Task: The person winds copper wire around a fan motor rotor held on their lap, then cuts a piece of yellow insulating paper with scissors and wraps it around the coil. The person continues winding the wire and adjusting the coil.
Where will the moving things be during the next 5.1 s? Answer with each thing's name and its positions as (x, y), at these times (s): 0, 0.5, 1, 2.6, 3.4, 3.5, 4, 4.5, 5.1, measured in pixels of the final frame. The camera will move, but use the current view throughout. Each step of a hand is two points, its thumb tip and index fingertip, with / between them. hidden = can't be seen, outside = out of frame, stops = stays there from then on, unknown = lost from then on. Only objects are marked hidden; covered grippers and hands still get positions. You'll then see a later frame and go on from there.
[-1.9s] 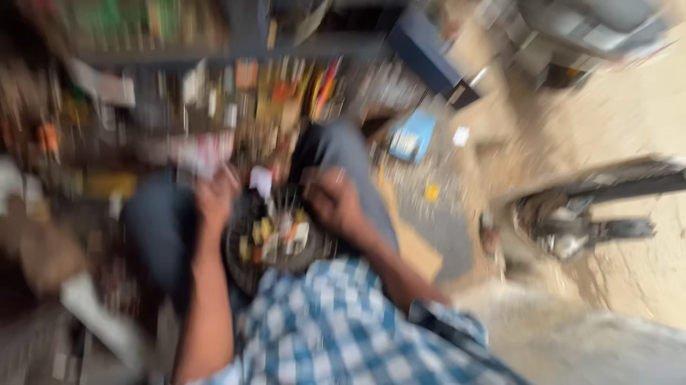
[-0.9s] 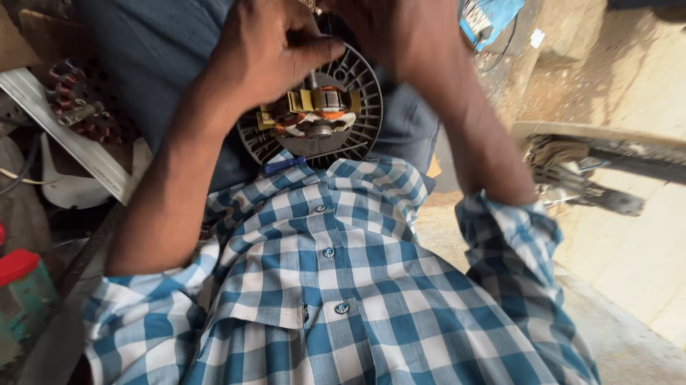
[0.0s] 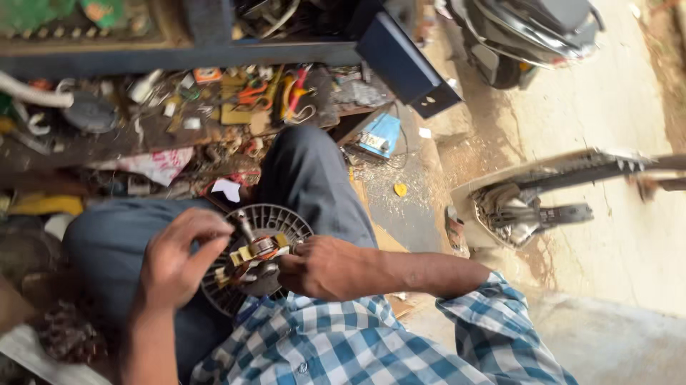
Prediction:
fan motor rotor with copper coils and steel shaft: (257, 255) (255, 238) (247, 252) (262, 253) (259, 258) (245, 267) (256, 254) (262, 253) (264, 254)
thin copper winding wire: (266, 185) (273, 186) hidden hidden hidden hidden (297, 195) (285, 189) (273, 182)
left hand: (231, 228)/(234, 220) (242, 237)/(238, 228) (244, 229)/(243, 221) (282, 281)/(273, 275) (260, 215)/(254, 212) (258, 247)/(259, 243) (278, 266)/(251, 245) (254, 249)/(244, 252) (278, 267)/(273, 264)
right hand: (296, 284)/(295, 276) (277, 249)/(270, 243) (271, 259)/(259, 252) (311, 206)/(319, 202) (252, 194)/(256, 193) (256, 266)/(262, 253) (292, 253)/(288, 241) (284, 272)/(261, 240) (288, 230)/(295, 228)

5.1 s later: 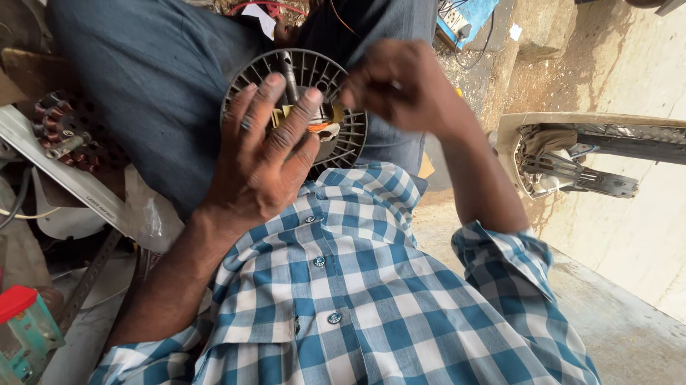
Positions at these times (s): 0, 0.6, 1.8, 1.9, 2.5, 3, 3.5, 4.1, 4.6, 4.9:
fan motor rotor with copper coils and steel shaft: (304, 120) (306, 121) (292, 116) (293, 117) (298, 115) (303, 110) (298, 116) (301, 117) (287, 116) (305, 109)
thin copper winding wire: (343, 21) (310, 45) hidden hidden hidden (324, 16) (349, 92) (322, 81) (301, 73) hidden
left hand: (317, 142)/(312, 136) (307, 117)/(289, 114) (305, 50)/(291, 51) (305, 69)/(277, 67) (295, 72)/(285, 76) (298, 130)/(294, 128) (323, 128)/(319, 102) (286, 121)/(285, 110) (289, 56)/(293, 53) (263, 99)/(264, 101)
right hand: (342, 100)/(351, 100) (350, 178)/(339, 168) (298, 12)/(302, 9) (303, 46)/(296, 44) (318, 41)/(315, 46) (308, 77)/(315, 67) (322, 109)/(330, 100) (318, 127)/(320, 114) (305, 163)/(304, 151) (315, 56)/(312, 51)

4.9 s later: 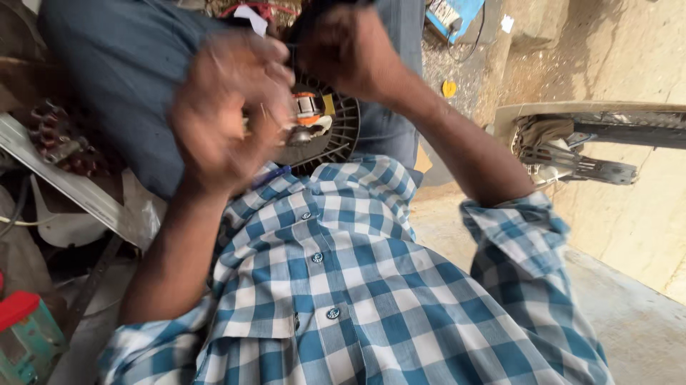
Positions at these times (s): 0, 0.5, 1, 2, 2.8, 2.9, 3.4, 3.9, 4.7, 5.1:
fan motor rotor with copper coils and steel shaft: (304, 111) (290, 113) (301, 114) (288, 114) (287, 118) (266, 121) (291, 108) stops
left hand: (262, 103)/(264, 105) (295, 135)/(287, 128) (293, 111)/(292, 100) (303, 57)/(289, 52) (295, 61)/(289, 49) (278, 91)/(283, 86) (288, 136)/(295, 115) (265, 70)/(263, 56) (268, 77)/(272, 70) (278, 134)/(293, 120)
right hand: (312, 58)/(308, 53) (327, 91)/(329, 81) (320, 141)/(314, 129) (298, 26)/(305, 20) (297, 56)/(289, 33) (291, 122)/(290, 101) (333, 107)/(325, 97) (315, 109)/(313, 104) (320, 165)/(329, 167) (341, 121)/(341, 115)

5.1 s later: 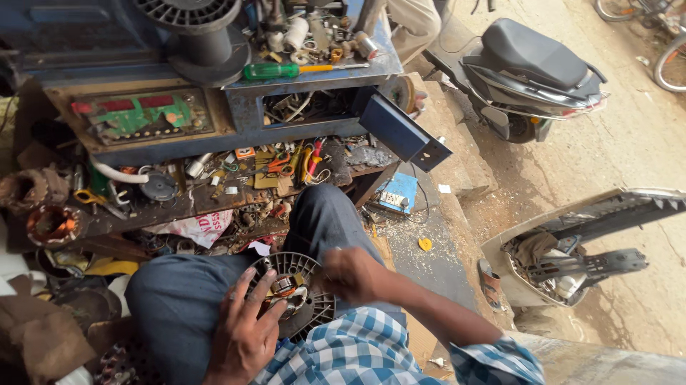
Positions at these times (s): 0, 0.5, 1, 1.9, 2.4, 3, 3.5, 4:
left hand: (276, 317)/(285, 302) (281, 309)/(279, 296) (302, 292)/(298, 281) (278, 296)/(274, 292) (262, 277)/(263, 272) (291, 271)/(277, 262) (267, 283)/(265, 284) (283, 308)/(279, 297)
right hand: (316, 290)/(315, 286) (282, 264)/(283, 258) (272, 257)/(273, 253) (278, 263)/(279, 260) (313, 327)/(311, 321) (285, 264)/(282, 258) (278, 247)/(284, 244) (301, 270)/(303, 267)

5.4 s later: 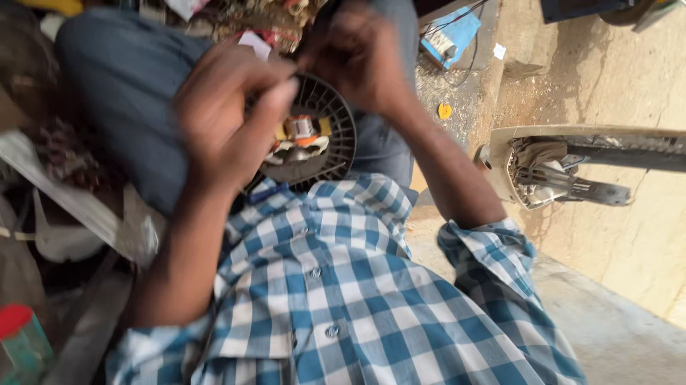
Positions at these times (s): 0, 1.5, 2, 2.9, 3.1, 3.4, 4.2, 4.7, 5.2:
fan motor rotor with copper coils and steel shaft: (296, 135) (294, 150) (306, 150) (293, 143) (290, 143) (294, 136) (295, 138) stops
thin copper winding wire: hidden hidden hidden hidden hidden (335, 42) (331, 43) (329, 43) (318, 70)
left hand: (287, 101)/(284, 95) (303, 186)/(297, 165) (311, 185)/(304, 126) (307, 92)/(287, 93) (273, 122)/(283, 116) (306, 153)/(294, 148) (285, 106)/(277, 103) (295, 156)/(290, 152) (294, 137)/(290, 129)
right hand: (301, 65)/(313, 55) (308, 101)/(309, 100) (299, 86)/(299, 51) (289, 56)/(293, 40) (324, 195)/(323, 184) (322, 114)/(319, 107) (301, 74)/(307, 68) (318, 110)/(328, 105) (328, 169)/(319, 158)

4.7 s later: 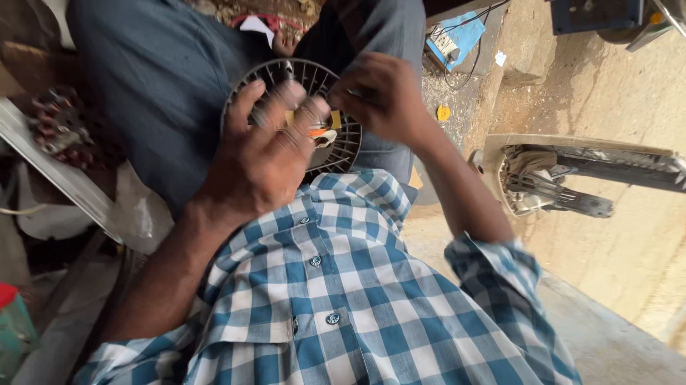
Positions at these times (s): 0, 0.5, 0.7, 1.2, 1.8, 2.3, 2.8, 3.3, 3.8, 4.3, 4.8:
thin copper winding wire: (345, 32) (335, 59) (339, 69) (349, 92) (311, 60) (338, 29) (337, 27) (335, 25) (333, 23) (323, 51) (312, 81)
left hand: (304, 144)/(299, 139) (305, 125)/(301, 117) (297, 150)/(291, 145) (324, 145)/(318, 137) (286, 115)/(286, 110) (317, 138)/(308, 135) (314, 138)/(315, 137) (311, 74)/(291, 64) (301, 144)/(302, 143) (314, 139)/(324, 126) (301, 90)/(305, 83)
right hand: (329, 99)/(339, 95) (337, 159)/(329, 147) (321, 75)/(327, 68) (340, 141)/(340, 120) (336, 184)/(331, 173) (322, 74)/(323, 68) (354, 164)/(350, 156) (309, 43)/(310, 42) (317, 74)/(327, 68) (342, 127)/(350, 115) (316, 165)/(318, 161)

